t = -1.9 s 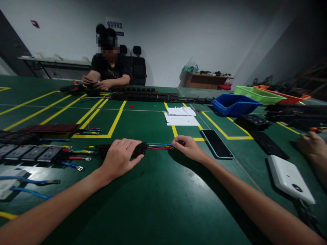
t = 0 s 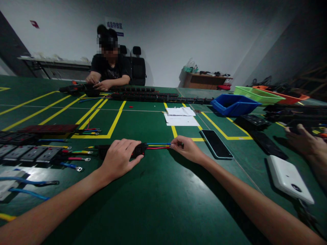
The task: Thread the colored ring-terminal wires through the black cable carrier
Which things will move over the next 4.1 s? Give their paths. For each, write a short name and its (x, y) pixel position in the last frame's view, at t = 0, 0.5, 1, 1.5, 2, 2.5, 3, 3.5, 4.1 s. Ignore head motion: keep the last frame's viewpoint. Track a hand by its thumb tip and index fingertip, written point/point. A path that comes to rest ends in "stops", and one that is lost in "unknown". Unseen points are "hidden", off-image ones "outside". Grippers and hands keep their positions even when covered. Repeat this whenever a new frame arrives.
bundle of colored ring-terminal wires: (158, 146) (158, 146) (158, 146) (158, 148) (158, 149) (158, 153) (161, 157) stops
left hand: (141, 155)/(141, 144) (141, 155)/(141, 143) (141, 155)/(140, 143) (142, 158)/(139, 146) (142, 160)/(139, 148) (141, 167)/(139, 154) (145, 174)/(143, 159) stops
right hand: (171, 145)/(171, 147) (172, 147)/(171, 148) (171, 145)/(172, 146) (170, 149)/(170, 149) (169, 150)/(170, 151) (172, 155)/(171, 155) (175, 161)/(174, 159) (181, 160)/(175, 157) (179, 158)/(176, 157)

